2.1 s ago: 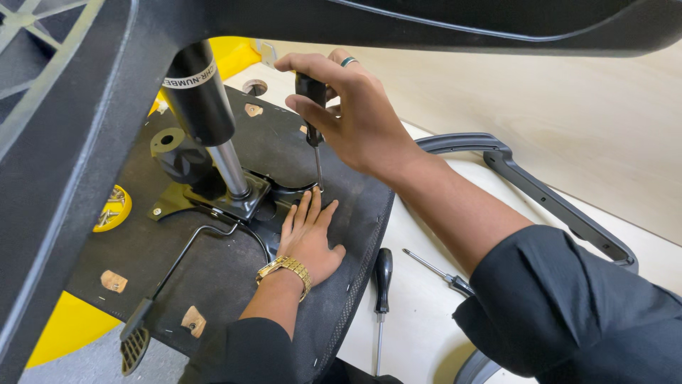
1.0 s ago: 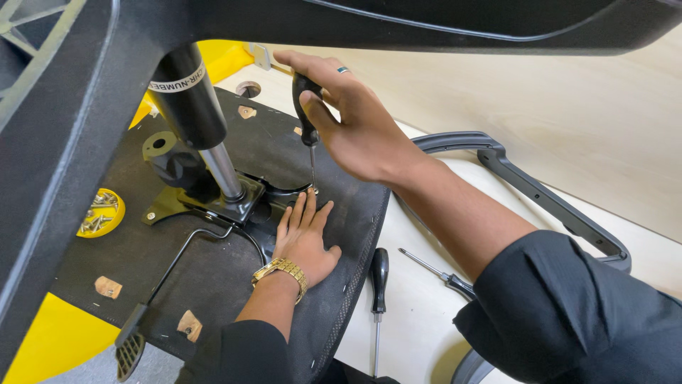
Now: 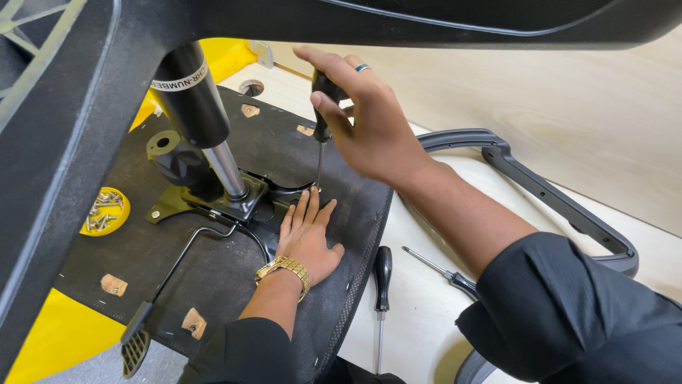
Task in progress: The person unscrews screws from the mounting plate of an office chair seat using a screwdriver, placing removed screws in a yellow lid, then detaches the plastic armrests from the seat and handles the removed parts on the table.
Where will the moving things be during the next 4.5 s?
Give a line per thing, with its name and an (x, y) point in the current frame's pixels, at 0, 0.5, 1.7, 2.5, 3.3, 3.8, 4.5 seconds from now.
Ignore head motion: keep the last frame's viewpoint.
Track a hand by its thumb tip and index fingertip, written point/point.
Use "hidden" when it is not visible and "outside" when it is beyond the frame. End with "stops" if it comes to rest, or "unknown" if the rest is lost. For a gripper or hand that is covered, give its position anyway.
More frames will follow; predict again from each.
long black-handled screwdriver: (322, 126) (325, 126) (324, 125) (318, 125) (316, 123) (308, 125) (312, 128)
right hand: (316, 101)/(301, 50) (321, 100)/(304, 57) (320, 103)/(304, 57) (313, 94)/(293, 52) (305, 98)/(287, 45) (294, 101)/(276, 56) (300, 103)/(287, 52)

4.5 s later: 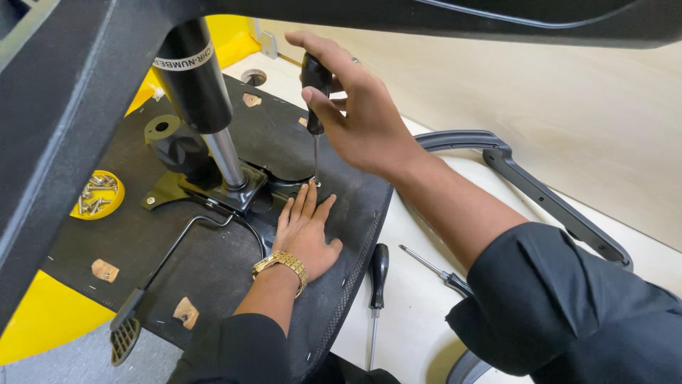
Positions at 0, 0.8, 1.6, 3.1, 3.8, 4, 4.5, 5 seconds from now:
long black-handled screwdriver: (315, 119) (315, 117) (328, 120) (323, 118) (315, 114) (322, 112) (331, 113) (328, 120)
right hand: (305, 93)/(294, 39) (308, 82)/(290, 34) (328, 90)/(317, 48) (315, 88)/(302, 50) (305, 80)/(295, 38) (311, 76)/(305, 36) (327, 78)/(323, 45) (323, 95)/(310, 50)

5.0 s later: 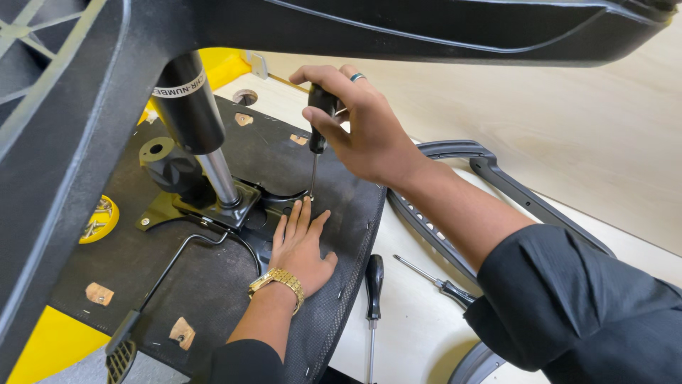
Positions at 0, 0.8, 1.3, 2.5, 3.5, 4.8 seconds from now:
long black-handled screwdriver: (318, 139) (319, 139) (322, 145) (424, 177) (461, 237) (458, 236)
left hand: (334, 256)/(324, 210) (333, 257)/(324, 212) (333, 257)/(324, 212) (335, 257)/(324, 214) (337, 238)/(319, 204) (337, 242)/(320, 208)
right hand: (312, 115)/(298, 74) (315, 111)/(297, 75) (316, 123)/(302, 86) (448, 144)/(458, 136) (436, 209)/(444, 222) (427, 215)/(442, 222)

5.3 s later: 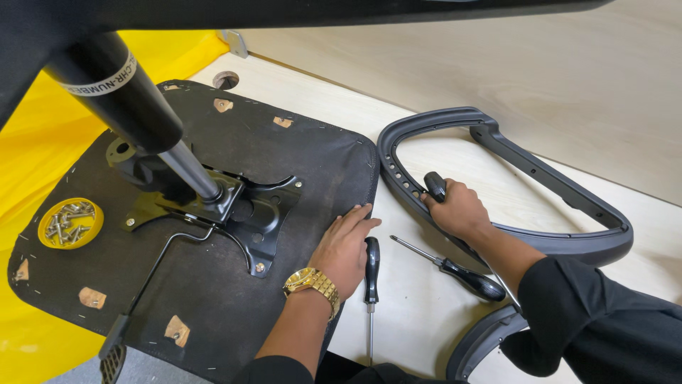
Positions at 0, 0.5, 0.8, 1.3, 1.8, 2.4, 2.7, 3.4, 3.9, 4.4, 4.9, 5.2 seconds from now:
long black-handled screwdriver: (452, 213) (457, 197) (457, 204) (439, 225) (401, 234) (365, 271) (344, 301) (304, 382) (370, 328) (383, 309) (323, 351) (285, 372)
black plastic loop armrest: (541, 173) (535, 180) (532, 179) (522, 175) (461, 183) (394, 284) (355, 357) outside outside outside outside outside
left hand: (360, 245)/(378, 221) (379, 255)/(385, 240) (407, 237)/(392, 220) (411, 210)/(418, 218) (373, 232)/(386, 238) (337, 265)/(350, 267) (319, 291)/(333, 296) (271, 380)/(288, 381) outside outside outside outside
right hand: (423, 198)/(439, 199) (437, 196)/(449, 199) (438, 210)/(449, 211) (437, 240)/(435, 227) (404, 253)/(400, 238) (362, 290)/(364, 274) (341, 319)/(347, 303) outside/(307, 381) (356, 339)/(372, 298) (375, 327)/(389, 312) (304, 370)/(327, 347) outside/(287, 364)

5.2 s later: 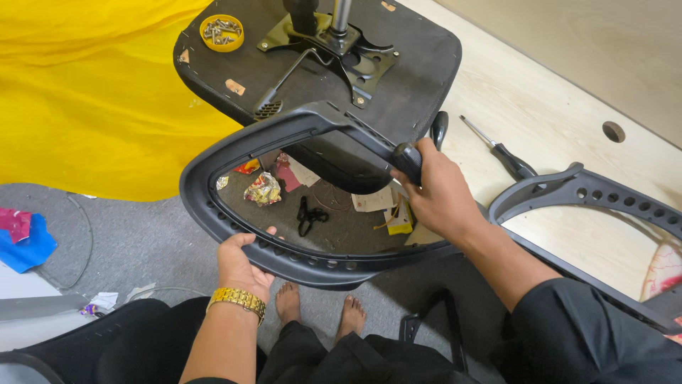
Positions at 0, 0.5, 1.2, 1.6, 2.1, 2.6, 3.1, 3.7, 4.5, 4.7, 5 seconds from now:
long black-handled screwdriver: (409, 163) (368, 187) (343, 197) (313, 181) (296, 173) (304, 172) (338, 193) (375, 205) stops
black plastic loop armrest: (392, 153) (363, 171) (341, 177) (316, 162) (301, 155) (299, 150) (298, 153) (301, 148) stops
left hand: (251, 236)/(257, 230) (239, 222)/(244, 233) (303, 170)/(314, 181) (280, 156)/(285, 164) (266, 148)/(273, 159) (267, 141)/(270, 153) (261, 138)/(266, 147) (264, 134)/(269, 140) (290, 148)/(289, 154) (277, 146)/(286, 152) (226, 131)/(242, 131)
right hand: (394, 174)/(410, 159) (359, 194)/(368, 165) (357, 207)/(343, 178) (329, 181)/(315, 159) (313, 174)/(299, 154) (312, 181)/(299, 150) (336, 200)/(331, 163) (354, 197)/(376, 171) (350, 195)/(373, 169) stops

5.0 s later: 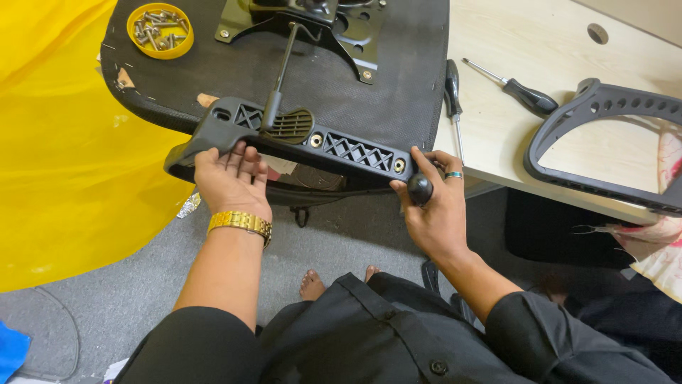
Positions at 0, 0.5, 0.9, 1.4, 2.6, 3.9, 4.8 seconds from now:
long black-handled screwdriver: (420, 191) (424, 189) (428, 190) (434, 198) (441, 192) stops
left hand: (214, 149)/(233, 145) (219, 124)/(232, 138) (219, 125)/(231, 141) (211, 128)/(231, 141) (215, 137)/(232, 143) (203, 133)/(227, 151) (356, 168)/(341, 160)
right hand: (392, 184)/(413, 151) (392, 184)/(412, 151) (392, 186)/(410, 155) (402, 191)/(425, 152) (409, 192)/(426, 157) (402, 191)/(419, 157) (402, 190)/(420, 159)

